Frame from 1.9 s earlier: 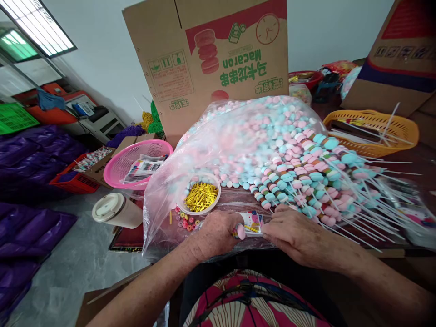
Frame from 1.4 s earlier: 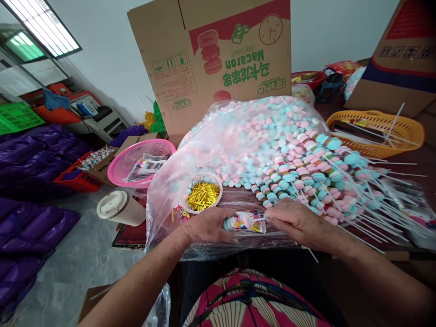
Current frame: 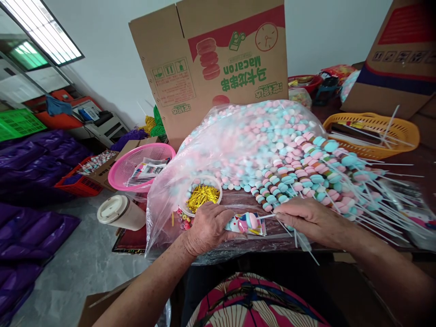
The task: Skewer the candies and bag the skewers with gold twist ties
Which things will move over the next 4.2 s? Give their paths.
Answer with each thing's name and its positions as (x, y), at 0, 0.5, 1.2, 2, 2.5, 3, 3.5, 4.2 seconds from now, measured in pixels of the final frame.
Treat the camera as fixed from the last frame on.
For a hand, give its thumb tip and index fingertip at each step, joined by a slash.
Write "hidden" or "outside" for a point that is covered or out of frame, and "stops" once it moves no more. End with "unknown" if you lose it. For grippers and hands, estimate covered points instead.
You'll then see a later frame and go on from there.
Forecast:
pastel marshmallow skewer: (236, 223) (239, 224) (245, 230) (246, 228) (242, 227) (227, 222) (211, 257) (180, 229)
clear printed candy bag: (232, 224) (236, 225) (243, 229) (244, 229) (244, 226) (228, 220) (210, 260) (180, 231)
left hand: (246, 239)/(239, 215) (257, 241)/(255, 217) (259, 248)/(254, 225) (256, 246)/(263, 232) (254, 241)/(252, 226) (230, 222)/(234, 227) (230, 232)/(230, 235) (179, 235)/(185, 238)
right hand: (276, 214)/(287, 230) (268, 222)/(280, 237) (268, 225)/(276, 239) (269, 228)/(281, 243) (253, 218)/(259, 229) (236, 219)/(241, 229) (229, 227)/(216, 221) (202, 197)/(205, 197)

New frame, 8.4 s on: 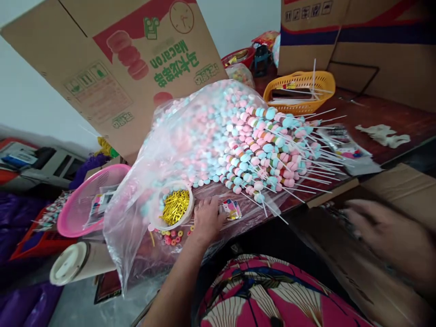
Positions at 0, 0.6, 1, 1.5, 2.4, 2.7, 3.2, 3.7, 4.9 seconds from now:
clear printed candy bag: (227, 211) (210, 206) (221, 210) (189, 212) (196, 226) (197, 226) (208, 234) (227, 224) (204, 238)
pastel marshmallow skewer: hidden hidden hidden (238, 162) (232, 214) (233, 212) (233, 222) (231, 222) (215, 228)
left hand: (223, 215)/(220, 202) (213, 211)/(214, 201) (221, 216)/(226, 212) (184, 223)/(192, 219) (189, 226)/(193, 233) (190, 227)/(195, 236) (233, 259)/(226, 217) (247, 238)/(242, 210) (220, 266)/(224, 248)
right hand: (348, 215)/(343, 217) (217, 201)/(221, 208) (225, 202)/(234, 212) (257, 167)/(255, 171) (279, 200)/(265, 208) (281, 199)/(267, 204) (268, 209)/(263, 213) (244, 215)/(253, 224) (242, 201)/(238, 208)

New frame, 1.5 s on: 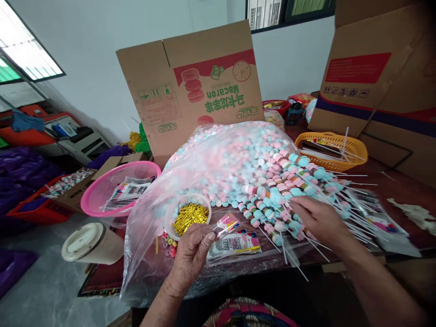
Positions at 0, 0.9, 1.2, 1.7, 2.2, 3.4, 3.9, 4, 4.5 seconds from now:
clear printed candy bag: (219, 227) (221, 243) (223, 244) (231, 256) (246, 253) (229, 259) (233, 246) (232, 243) (225, 244)
pastel marshmallow skewer: (269, 194) (262, 244) (263, 243) (260, 253) (252, 253) (242, 252) (240, 244) stops
left hand: (211, 236)/(219, 235) (214, 241)/(215, 250) (217, 242)/(218, 254) (257, 294)/(250, 245) (267, 277)/(265, 244) (244, 295)/(249, 278) (238, 252)/(241, 241) (237, 248)/(238, 238) (225, 253)/(215, 245)
right hand: (289, 205)/(285, 209) (317, 247)/(301, 249) (319, 247)/(304, 247) (302, 252)/(293, 254) (271, 250)/(277, 263) (276, 235)/(267, 240) (261, 242)/(259, 250) (259, 240)/(256, 247) (271, 239)/(274, 252)

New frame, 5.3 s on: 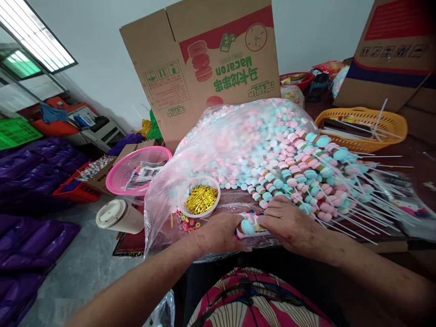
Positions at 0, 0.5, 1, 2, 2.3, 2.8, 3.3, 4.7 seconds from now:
clear printed candy bag: (240, 231) (232, 227) (238, 228) (243, 225) (240, 224) (234, 226) (236, 223) (233, 219)
pastel marshmallow skewer: (245, 228) (244, 227) (245, 225) (249, 224) (246, 223) (240, 224) (241, 223) (239, 219)
left hand: (250, 252)/(253, 226) (247, 252)/(258, 231) (248, 239)/(250, 223) (259, 251)/(264, 232) (250, 240)/(257, 216) (246, 248)/(252, 227) (232, 231)/(234, 216) (225, 219)/(231, 208)
right hand: (265, 222)/(262, 229) (278, 229)/(272, 233) (269, 223)/(264, 231) (270, 222)/(266, 229) (269, 220)/(270, 229) (267, 216)/(268, 225) (269, 218)/(275, 229) (268, 213)/(278, 227)

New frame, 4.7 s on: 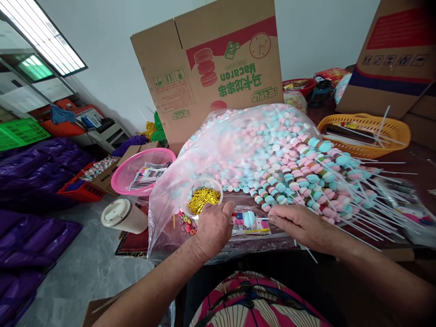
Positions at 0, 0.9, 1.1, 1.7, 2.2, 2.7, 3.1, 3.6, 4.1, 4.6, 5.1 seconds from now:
clear printed candy bag: (236, 220) (238, 220) (241, 227) (236, 222) (235, 224) (239, 226) (237, 236) (238, 224) (229, 212) (220, 202) (219, 195)
pastel marshmallow skewer: (242, 220) (242, 219) (244, 227) (241, 222) (239, 224) (243, 225) (242, 234) (243, 223) (234, 213) (222, 204) (220, 196)
left hand: (228, 220)/(234, 210) (253, 231)/(247, 217) (257, 238)/(256, 221) (232, 226)/(234, 215) (244, 235)/(250, 220) (242, 228)/(240, 223) (246, 259)/(256, 245) (247, 232)/(252, 217) (244, 224)/(227, 187) (220, 176)/(223, 187) (230, 186)/(233, 199)
right hand: (271, 214)/(280, 229) (271, 217)/(275, 227) (269, 227)/(270, 237) (266, 216)/(275, 229) (268, 224)/(274, 237) (261, 226)/(265, 236) (275, 221)/(271, 229) (276, 224)/(274, 234) (279, 226)/(273, 232) (245, 226)/(252, 245) (244, 215)/(246, 228)

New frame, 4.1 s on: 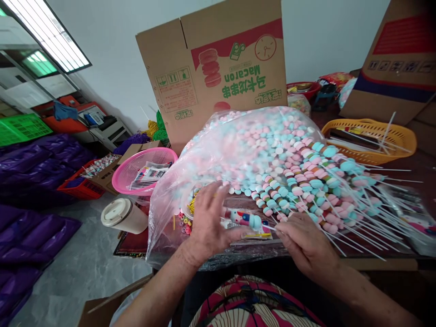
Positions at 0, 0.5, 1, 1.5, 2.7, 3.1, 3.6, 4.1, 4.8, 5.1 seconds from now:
clear printed candy bag: (232, 216) (223, 206) (222, 199) (238, 226) (196, 273) (202, 245) (175, 244) (171, 260) (178, 258) (175, 261)
pastel marshmallow skewer: (236, 217) (224, 208) (223, 200) (238, 227) (197, 271) (186, 255) (175, 240) (172, 256) (179, 254) (175, 256)
left hand: (247, 229)/(230, 191) (223, 179)/(226, 191) (233, 189)/(236, 203) (241, 238)/(245, 223) (220, 260)/(212, 262) (198, 256)/(204, 248) (176, 244)/(183, 244) (175, 234)/(180, 238) (180, 233)/(184, 238) (178, 236)/(180, 241)
right hand: (283, 233)/(277, 239) (247, 232)/(254, 252) (247, 220)/(249, 233) (257, 223)/(252, 230) (216, 249)/(208, 246) (198, 247)/(207, 256) (199, 210)/(201, 212) (193, 208)/(192, 213) (203, 200)/(203, 203) (193, 209)/(195, 205)

